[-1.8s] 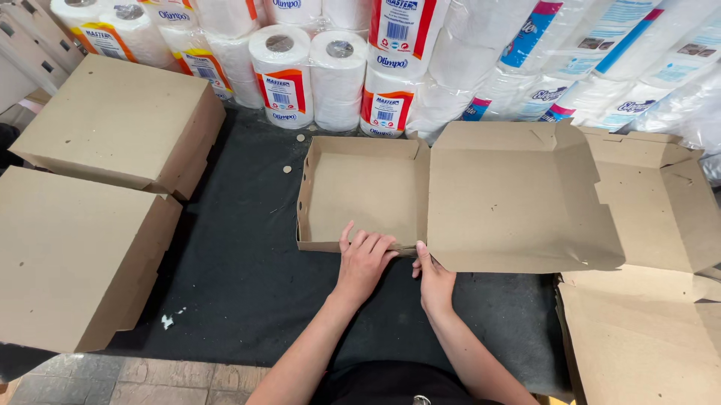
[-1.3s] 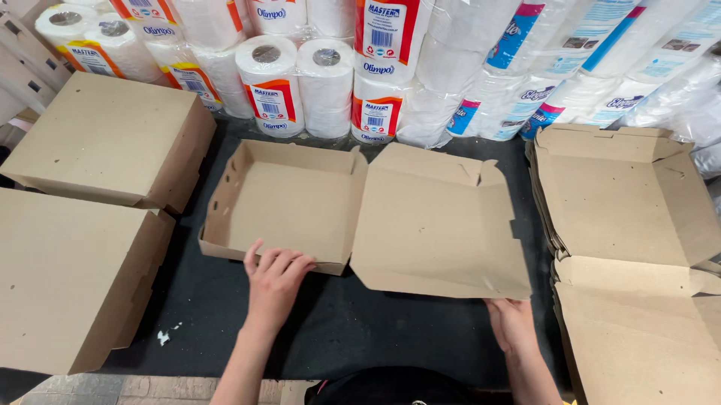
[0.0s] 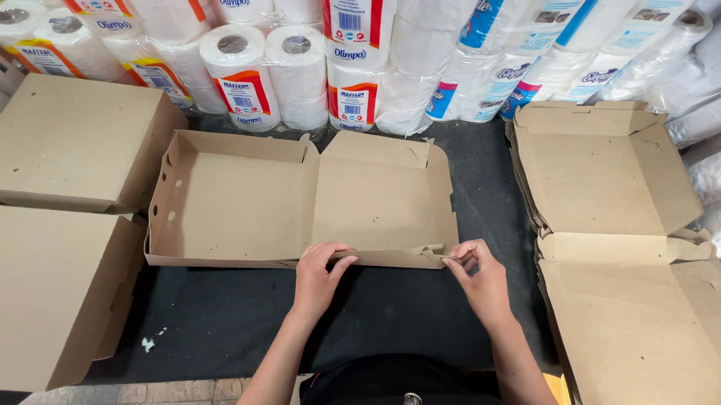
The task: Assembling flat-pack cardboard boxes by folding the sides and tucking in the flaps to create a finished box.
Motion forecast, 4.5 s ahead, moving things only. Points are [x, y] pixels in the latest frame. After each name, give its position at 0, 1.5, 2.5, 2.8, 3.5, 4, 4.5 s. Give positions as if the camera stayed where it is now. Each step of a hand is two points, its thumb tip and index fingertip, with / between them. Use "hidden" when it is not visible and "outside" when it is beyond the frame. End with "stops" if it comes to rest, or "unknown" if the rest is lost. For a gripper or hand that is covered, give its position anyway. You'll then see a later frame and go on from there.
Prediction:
brown cardboard pizza box: [312, 202] [373, 204] [333, 130] [319, 173] [327, 203] [333, 200] [339, 203]
left hand: [356, 257]/[350, 254] [412, 105]/[397, 92] [217, 198]/[230, 196] [242, 240]/[257, 231] [314, 273]/[329, 246] [339, 255]/[332, 256] [347, 259]/[341, 258]
right hand: [446, 260]/[457, 258] [542, 246]/[552, 200] [376, 276]/[371, 243] [393, 266]/[390, 239] [392, 252]/[393, 257] stops

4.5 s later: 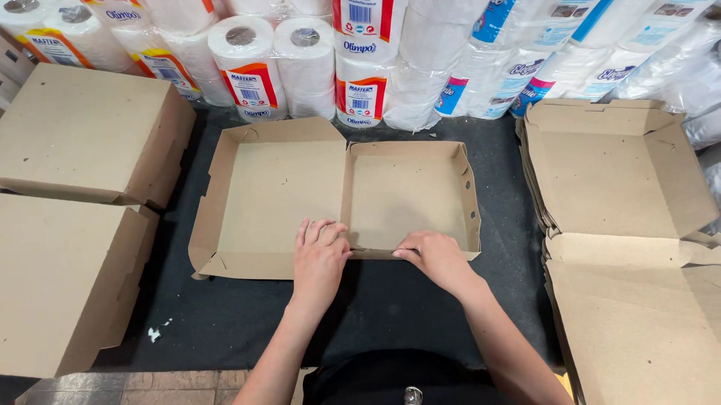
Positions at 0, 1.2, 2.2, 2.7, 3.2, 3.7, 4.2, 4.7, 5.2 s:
brown cardboard pizza box: [342, 200] [395, 207] [418, 204] [416, 201] [412, 209] [400, 190] [413, 213] [408, 209] [411, 196]
left hand: [350, 256]/[343, 255] [348, 288]/[358, 261] [282, 286]/[284, 277] [305, 262]/[299, 271] [283, 247]/[263, 235] [338, 133]/[304, 87] [350, 217]/[366, 164] [333, 230]/[314, 187] [308, 176]/[328, 134]
right hand: [397, 251]/[398, 259] [434, 257]/[434, 241] [384, 256]/[385, 261] [382, 258]/[379, 264] [390, 273]/[384, 265] [509, 216]/[521, 200] [464, 262]/[463, 247] [529, 239]/[499, 215] [561, 229]/[523, 183]

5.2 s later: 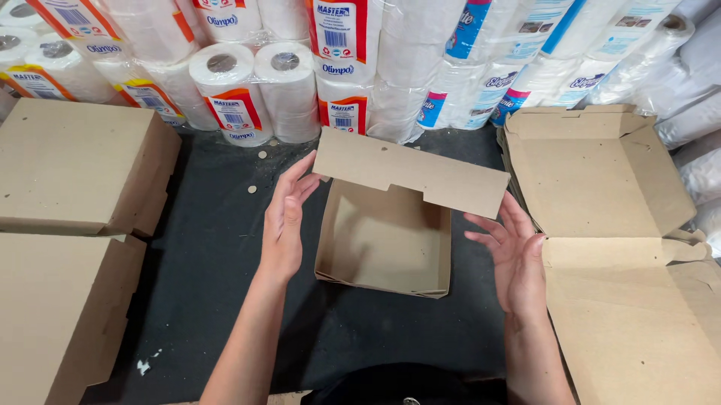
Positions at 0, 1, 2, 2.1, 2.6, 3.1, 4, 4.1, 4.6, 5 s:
brown cardboard pizza box: [394, 214] [388, 229] [195, 330] [188, 335] [53, 171] [41, 168] outside stops
left hand: [289, 202]/[309, 158] [317, 275]/[320, 255] [241, 391]/[180, 388] [243, 392]/[182, 388] [268, 341]/[256, 325] [275, 342]/[257, 325] [259, 326]/[233, 310] [267, 308]/[247, 289] [544, 296]/[556, 262] [580, 395]/[637, 378]
right hand: [541, 240]/[504, 194] [442, 286]/[449, 262] [289, 334]/[284, 300] [283, 334]/[280, 301] [176, 160]/[186, 155] [122, 153]/[142, 144] [319, 257]/[305, 246] [378, 263]/[364, 253] [527, 387]/[516, 363] outside

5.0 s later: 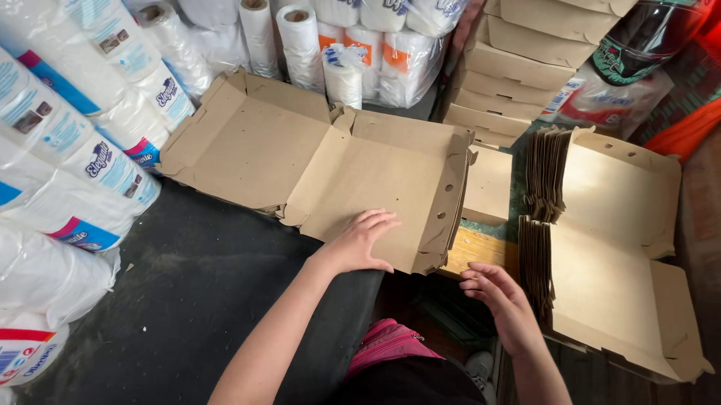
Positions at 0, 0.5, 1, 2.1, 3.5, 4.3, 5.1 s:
unfolded brown cardboard pizza box: [323, 171] [316, 170] [298, 173] [312, 171] [139, 343] outside [62, 400]
left hand: [396, 268]/[400, 221] [361, 206]/[359, 201] [336, 198]/[337, 199] [278, 213]/[254, 200] outside outside outside
right hand: [479, 280]/[468, 267] [491, 210]/[480, 192] [450, 169]/[464, 159] [439, 197]/[437, 189] [368, 324]/[372, 340] [272, 295]/[270, 273] [267, 324]/[270, 331]

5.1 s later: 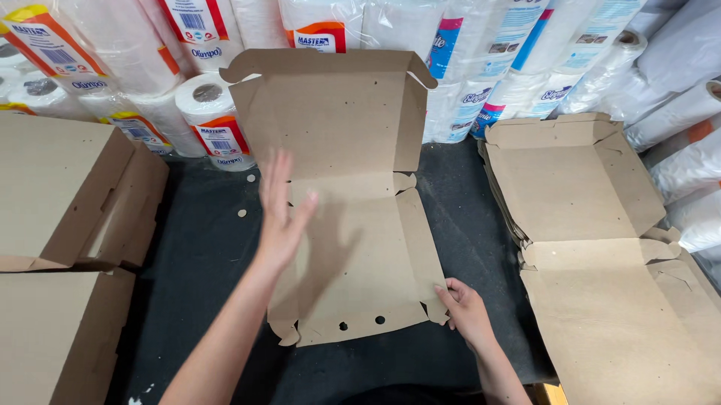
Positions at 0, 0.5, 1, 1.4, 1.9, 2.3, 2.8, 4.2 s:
left hand: [309, 194]/[283, 161] [368, 338]/[359, 330] [360, 318]/[355, 316] [359, 318]/[354, 315] [358, 319]/[355, 317] [284, 340]/[292, 314] [269, 326]/[267, 322] [412, 314]/[415, 285]
right hand: [436, 287]/[431, 292] [443, 285]/[439, 280] [429, 302]/[428, 296] [420, 295]/[414, 293] [406, 297]/[411, 302] [375, 302]/[371, 292] [329, 310]/[333, 309] outside

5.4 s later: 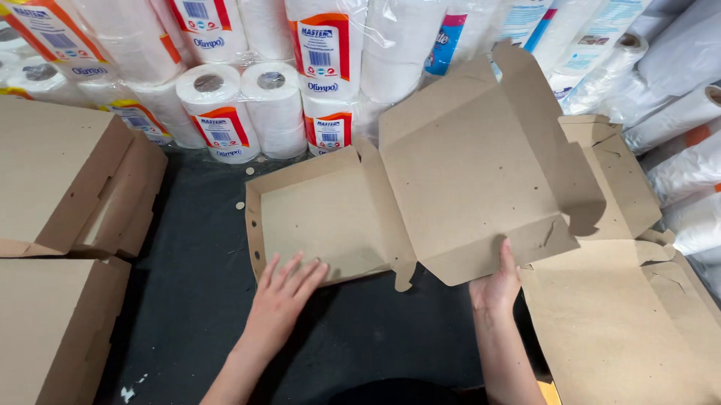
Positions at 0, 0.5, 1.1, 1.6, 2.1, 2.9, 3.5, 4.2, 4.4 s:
unfolded brown cardboard pizza box: [397, 205] [399, 206] [393, 204] [387, 204] [380, 214] [289, 238] [292, 237] [299, 247] [305, 244]
left hand: [301, 301]/[329, 271] [306, 252]/[311, 244] [307, 255]/[313, 248] [307, 255]/[313, 249] [301, 267]/[298, 265] [327, 299]/[322, 268] [325, 287]/[329, 286] [357, 300]/[357, 289] [352, 230]/[349, 200]
right hand: [503, 239]/[506, 232] [407, 275]/[424, 258] [387, 252]/[390, 251] [373, 257]/[381, 259] [376, 267]/[382, 266] [444, 291]/[439, 286] [423, 285]/[433, 285] [441, 270]/[437, 253] [444, 271]/[445, 244]

